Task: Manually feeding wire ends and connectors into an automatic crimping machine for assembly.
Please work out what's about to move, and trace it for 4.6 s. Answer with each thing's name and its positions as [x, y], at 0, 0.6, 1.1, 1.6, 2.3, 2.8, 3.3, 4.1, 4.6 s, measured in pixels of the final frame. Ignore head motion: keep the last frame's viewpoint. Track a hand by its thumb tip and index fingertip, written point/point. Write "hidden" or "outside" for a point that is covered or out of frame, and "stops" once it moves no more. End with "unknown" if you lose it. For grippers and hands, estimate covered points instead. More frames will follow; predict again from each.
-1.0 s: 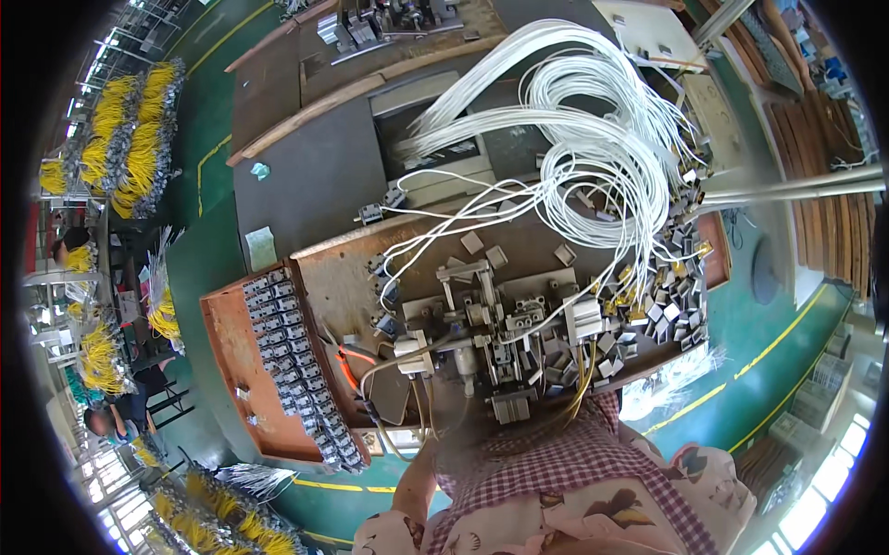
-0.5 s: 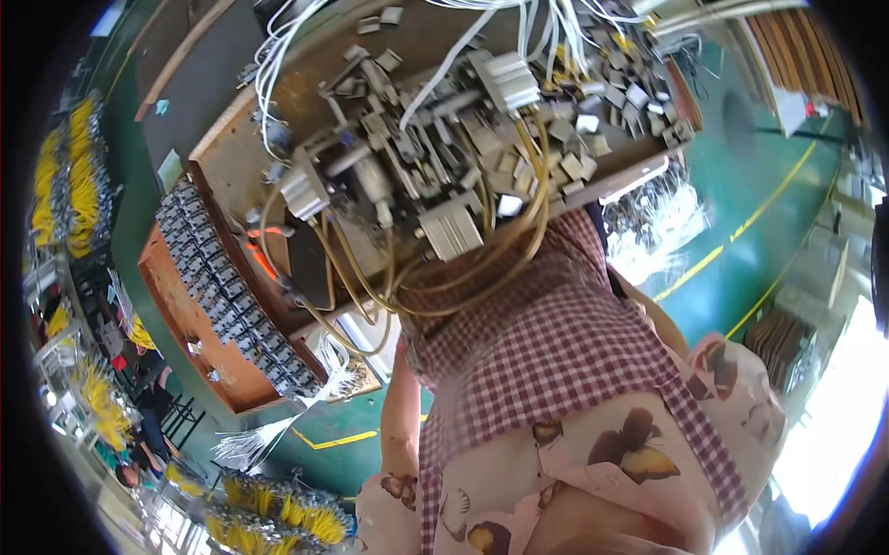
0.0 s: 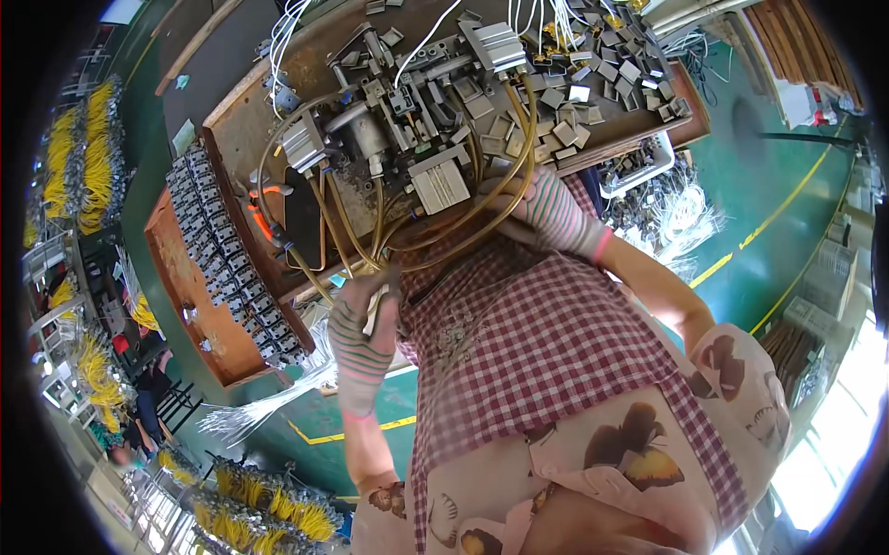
bunch of amber air hoses: [489, 218] [504, 212] [497, 212] [497, 189] [535, 207] [541, 212] [534, 212] [530, 216] [519, 213]
left hand: [398, 297]/[396, 278] [482, 244]/[457, 205] [462, 241]/[440, 208] [459, 226]/[439, 194] [512, 206]/[494, 198] [520, 214]/[502, 192] [517, 213]/[496, 193] [513, 212]/[496, 194] [500, 216]/[487, 202]
right hand: [515, 211]/[494, 194] [519, 125]/[509, 115] [482, 209]/[476, 195] [489, 178]/[476, 159] [591, 139]/[562, 123] [462, 127]/[426, 106] [455, 128]/[432, 96] [456, 131]/[421, 89] [486, 115]/[478, 91]

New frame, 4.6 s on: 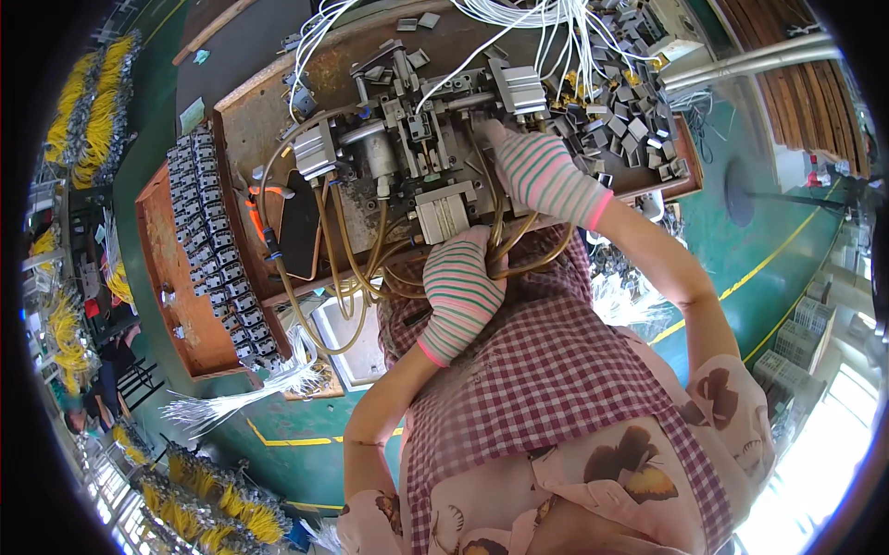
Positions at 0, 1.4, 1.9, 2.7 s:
bunch of amber air hoses: [517, 255] [501, 254] stops
left hand: [498, 255]/[488, 240] [473, 257]/[462, 239] [473, 259]/[461, 240] [470, 261]/[455, 239]
right hand: [501, 155]/[497, 131] [508, 232]/[496, 187] [539, 193]/[526, 167] [530, 194]/[525, 170]

